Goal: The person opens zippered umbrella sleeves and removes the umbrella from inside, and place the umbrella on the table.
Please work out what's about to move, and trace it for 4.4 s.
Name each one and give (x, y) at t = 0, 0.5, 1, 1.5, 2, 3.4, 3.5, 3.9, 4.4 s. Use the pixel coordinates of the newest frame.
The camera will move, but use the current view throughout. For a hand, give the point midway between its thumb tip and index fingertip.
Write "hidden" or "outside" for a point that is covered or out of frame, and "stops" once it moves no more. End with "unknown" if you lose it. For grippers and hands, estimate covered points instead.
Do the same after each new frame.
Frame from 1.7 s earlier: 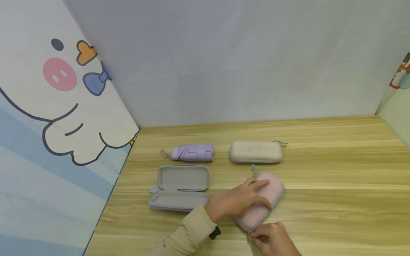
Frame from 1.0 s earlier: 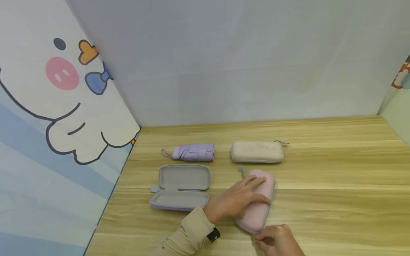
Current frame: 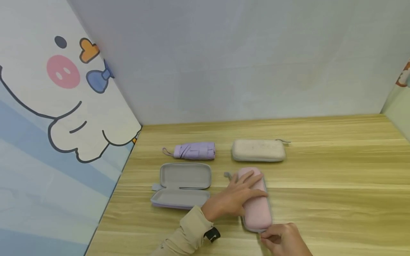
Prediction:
left hand: (248, 197) (246, 194) (248, 195) (248, 194) (248, 192) (230, 188) stops
right hand: (254, 233) (256, 231) (259, 229) (262, 228) (263, 224) (263, 213) (263, 213) (261, 213) (257, 209)

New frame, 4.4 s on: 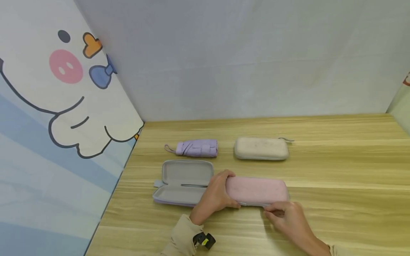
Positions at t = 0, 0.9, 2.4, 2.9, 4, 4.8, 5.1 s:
pink zippered umbrella case: (257, 192) (257, 191) (259, 187) (257, 190) (260, 195) (260, 201) (260, 204)
left hand: (234, 187) (234, 187) (235, 182) (233, 168) (238, 178) (235, 190) (235, 200)
right hand: (259, 208) (253, 206) (245, 201) (250, 192) (266, 176) (264, 186) (265, 186)

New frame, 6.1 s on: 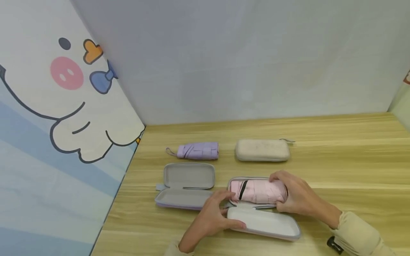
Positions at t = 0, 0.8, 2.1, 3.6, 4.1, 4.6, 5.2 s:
pink folded umbrella: (259, 191) (260, 191) (288, 184) (347, 207) (357, 217) stops
left hand: (236, 204) (236, 205) (236, 205) (232, 202) (231, 201) (231, 200) (223, 176)
right hand: (267, 188) (271, 190) (304, 185) (360, 202) (371, 212) (367, 211) (365, 189)

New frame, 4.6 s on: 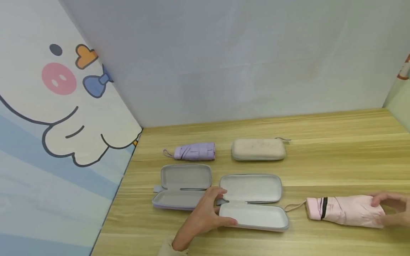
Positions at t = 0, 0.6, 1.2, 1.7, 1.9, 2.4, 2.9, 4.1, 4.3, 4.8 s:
left hand: (227, 200) (219, 177) (219, 159) (223, 150) (224, 148) (230, 146) (233, 146) (237, 146) stops
right hand: (360, 206) (357, 186) (344, 157) (321, 142) (312, 140) (293, 139) (281, 141) (273, 140) stops

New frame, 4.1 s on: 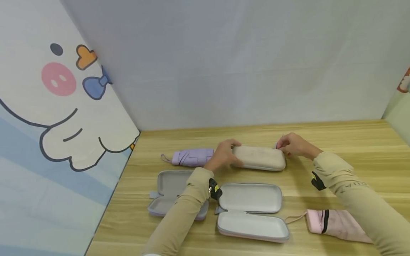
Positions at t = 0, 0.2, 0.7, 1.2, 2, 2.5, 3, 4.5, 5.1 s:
right hand: (272, 148) (273, 148) (273, 147) (270, 145) (272, 143) (274, 144) (276, 146) (280, 152) (281, 155)

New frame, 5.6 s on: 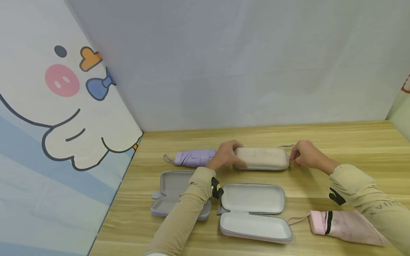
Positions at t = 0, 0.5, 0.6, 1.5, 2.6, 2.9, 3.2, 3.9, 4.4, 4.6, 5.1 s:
right hand: (286, 159) (287, 162) (287, 163) (287, 166) (281, 171) (279, 171) (277, 171) (271, 171) (268, 168) (267, 168) (265, 167)

